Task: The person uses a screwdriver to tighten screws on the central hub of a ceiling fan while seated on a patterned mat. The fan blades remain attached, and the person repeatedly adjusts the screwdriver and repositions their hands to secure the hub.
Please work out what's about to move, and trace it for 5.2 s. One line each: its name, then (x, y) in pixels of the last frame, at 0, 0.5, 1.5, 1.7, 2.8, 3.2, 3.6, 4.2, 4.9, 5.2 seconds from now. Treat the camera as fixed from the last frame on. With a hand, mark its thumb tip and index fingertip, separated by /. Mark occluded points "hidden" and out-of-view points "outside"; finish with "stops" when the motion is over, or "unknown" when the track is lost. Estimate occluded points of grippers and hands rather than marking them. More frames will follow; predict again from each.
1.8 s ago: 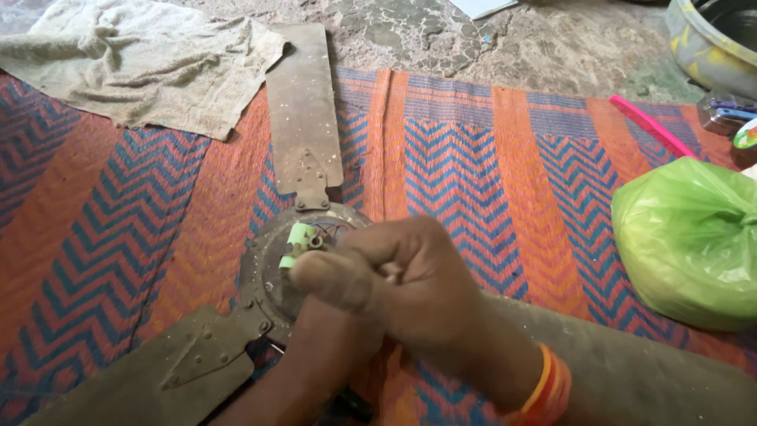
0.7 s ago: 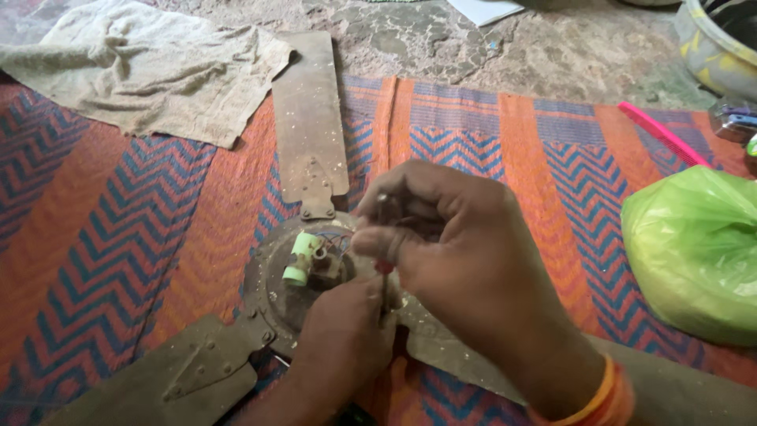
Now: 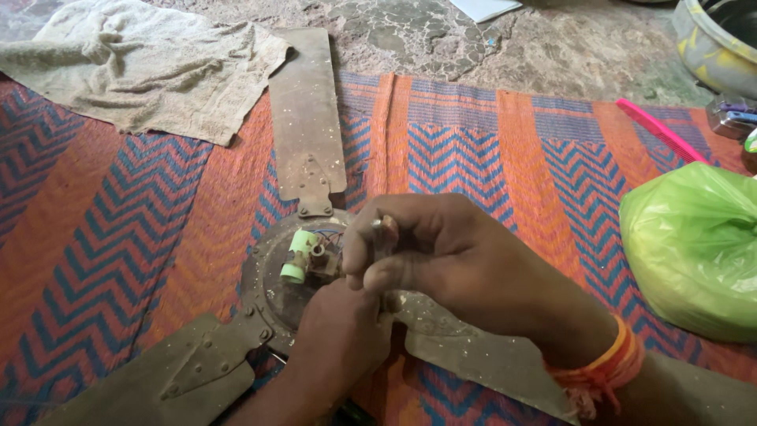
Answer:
red-handled screwdriver: (384, 248) (379, 251) (411, 209) (409, 211) (400, 222) (400, 223) (420, 214) (404, 214) (417, 214) (415, 218)
left hand: (390, 313)/(384, 299) (393, 320)/(380, 310) (393, 290)/(391, 270) (396, 282)/(395, 267) (391, 292)/(394, 274) (402, 286)/(396, 273) (392, 288)/(396, 281) (393, 278)/(396, 273) (393, 287)/(402, 269) (392, 282)/(396, 282)
right hand: (368, 280)/(360, 270) (353, 279)/(343, 261) (386, 203)/(378, 155) (385, 206)/(378, 146) (389, 228)/(372, 155) (373, 224)/(365, 168) (394, 222)/(419, 191) (371, 237)/(368, 197) (387, 233)/(386, 212) (375, 241)/(381, 200)

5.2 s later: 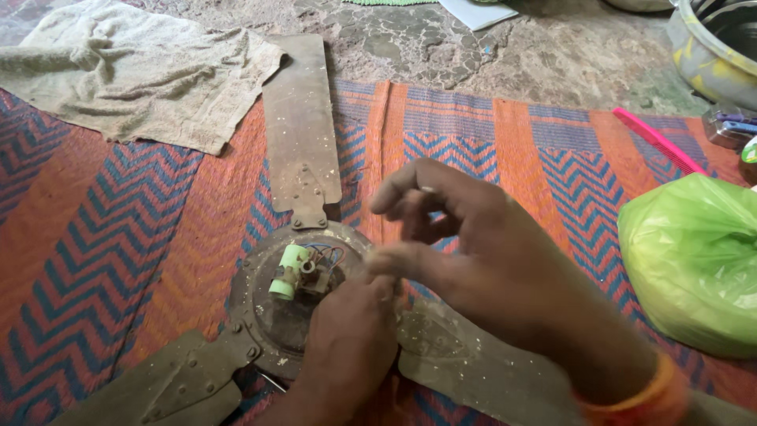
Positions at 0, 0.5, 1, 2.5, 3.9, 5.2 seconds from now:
red-handled screwdriver: (413, 234) (411, 235) (412, 231) (392, 227) (171, 273) (106, 253)
left hand: (388, 296)/(393, 295) (392, 301)/(394, 281) (389, 296)/(395, 267) (381, 299)/(384, 286) (255, 347)/(254, 327) (241, 311)/(231, 311)
right hand: (371, 259)/(377, 216) (387, 262)/(411, 210) (393, 235)/(428, 225) (397, 240)/(379, 217) (138, 281)/(120, 213) (105, 269)/(30, 172)

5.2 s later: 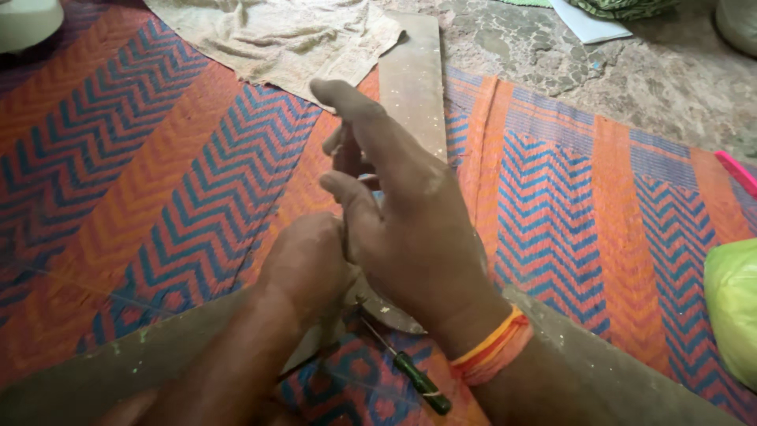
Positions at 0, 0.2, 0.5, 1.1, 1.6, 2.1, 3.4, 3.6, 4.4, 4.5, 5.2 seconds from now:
red-handled screwdriver: (348, 172) (351, 184) (353, 188) (356, 177) (361, 178) (368, 175) (351, 182) (364, 179) (365, 184) (367, 188) (363, 207)
left hand: (358, 255)/(347, 254) (361, 253)/(360, 240) (353, 277)/(341, 254) (356, 272)/(351, 268) (355, 276)/(356, 255) (357, 287)/(352, 269) (370, 260)/(384, 215) (358, 287)/(352, 274) (356, 285)/(340, 270) (359, 284)/(354, 266) (352, 275)/(345, 257)
right hand: (333, 186)/(326, 89) (309, 193)/(304, 100) (331, 195)/(312, 114) (346, 186)/(314, 88) (320, 190)/(329, 98) (333, 172)/(342, 102) (320, 193)/(326, 114) (325, 179)/(349, 126) (318, 189)/(358, 139) (320, 190)/(349, 105) (337, 185)/(353, 131)

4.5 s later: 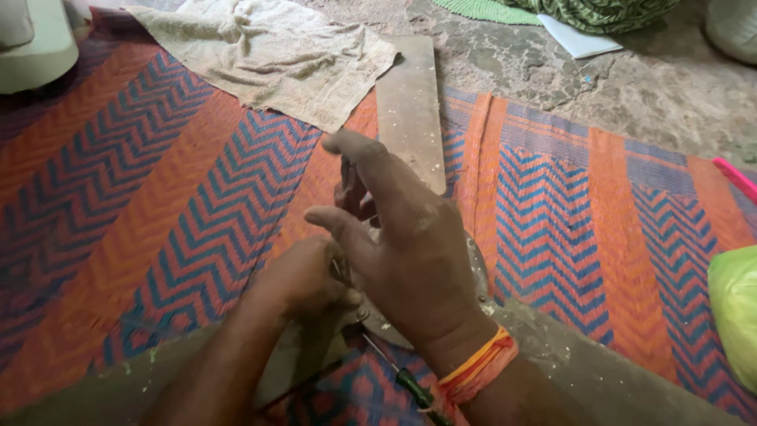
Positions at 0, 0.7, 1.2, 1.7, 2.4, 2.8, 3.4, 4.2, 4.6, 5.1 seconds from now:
red-handled screwdriver: (349, 211) (346, 228) (350, 220) (326, 221) (359, 216) (324, 210) (333, 212) (324, 214) (317, 223) (324, 221)
left hand: (356, 301)/(351, 284) (350, 293)/(344, 275) (360, 305)/(351, 284) (345, 301)/(370, 269) (354, 308)/(355, 281) (350, 308)/(362, 285) (351, 310)/(366, 276) (351, 308)/(353, 285) (348, 305)/(367, 274) (346, 301)/(355, 275)
right hand: (305, 214)/(328, 137) (322, 208)/(333, 159) (332, 199)/(340, 159) (281, 218)/(320, 187) (321, 202)/(376, 171) (315, 221)/(293, 171) (307, 223)/(308, 178) (306, 210)/(289, 167) (316, 216)/(275, 157) (274, 218)/(287, 166)

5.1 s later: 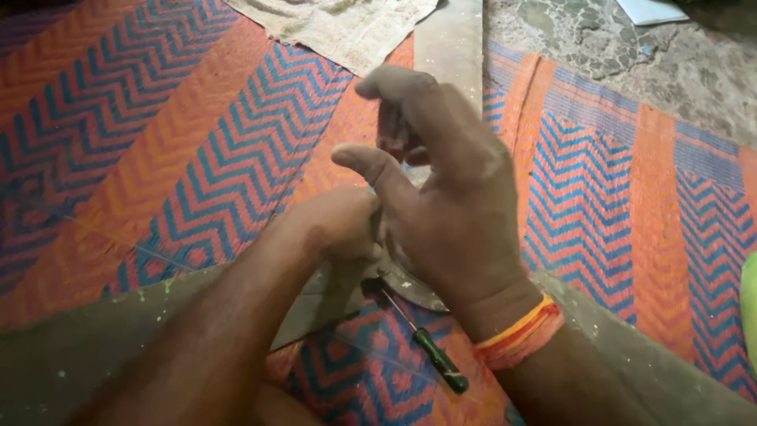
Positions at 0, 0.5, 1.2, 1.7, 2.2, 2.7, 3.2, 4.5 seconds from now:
red-handled screwdriver: (390, 154) (395, 154) (387, 163) (407, 157) (420, 185) (454, 210) (440, 204) (434, 197)
left hand: (371, 254)/(382, 228) (376, 253)/(376, 234) (381, 252)/(379, 227) (373, 254)/(372, 236) (390, 272)/(385, 252) (389, 275)/(384, 259) (403, 277)/(409, 238) (385, 274)/(384, 262)
right hand: (333, 144)/(359, 79) (341, 141)/(386, 92) (356, 155)/(359, 118) (367, 144)/(376, 98) (395, 197)/(405, 103) (442, 234)/(466, 130) (417, 228)/(437, 121) (426, 213)/(442, 124)

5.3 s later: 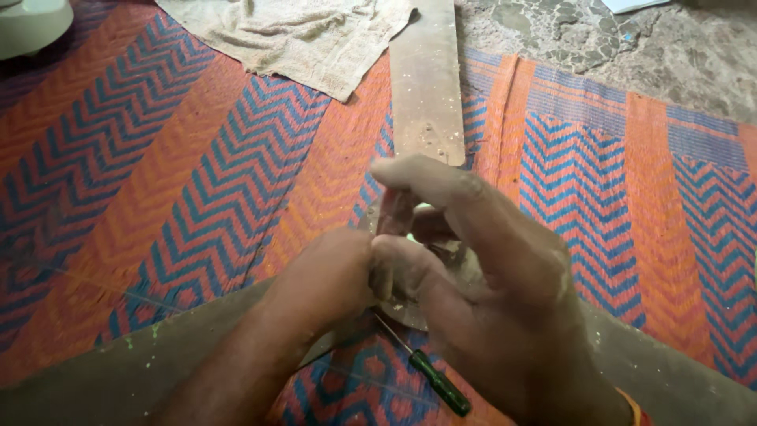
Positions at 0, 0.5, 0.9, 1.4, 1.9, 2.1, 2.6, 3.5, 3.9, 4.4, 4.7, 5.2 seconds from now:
red-handled screwdriver: (393, 231) (384, 234) (389, 230) (387, 242) (394, 231) (396, 229) (370, 245) (378, 235) (366, 244) (386, 236) (381, 237) (381, 243)
left hand: (382, 289)/(373, 277) (378, 304)/(382, 286) (375, 304)/(373, 286) (376, 291)/(379, 289) (371, 289)/(373, 279) (360, 283)/(355, 269) (386, 274)/(385, 248) (368, 298)/(373, 284) (365, 298)/(371, 291) (374, 300)/(370, 286) (367, 292)/(370, 284) (367, 293)/(375, 271)
right hand: (382, 244)/(391, 166) (374, 250)/(386, 173) (380, 250)/(385, 168) (366, 255)/(375, 186) (377, 241)/(400, 184) (379, 232)/(397, 179) (381, 262)/(352, 196) (362, 240)/(389, 202) (400, 237)/(370, 154) (374, 239)/(394, 188) (380, 244)/(373, 188) (366, 253)/(376, 198)

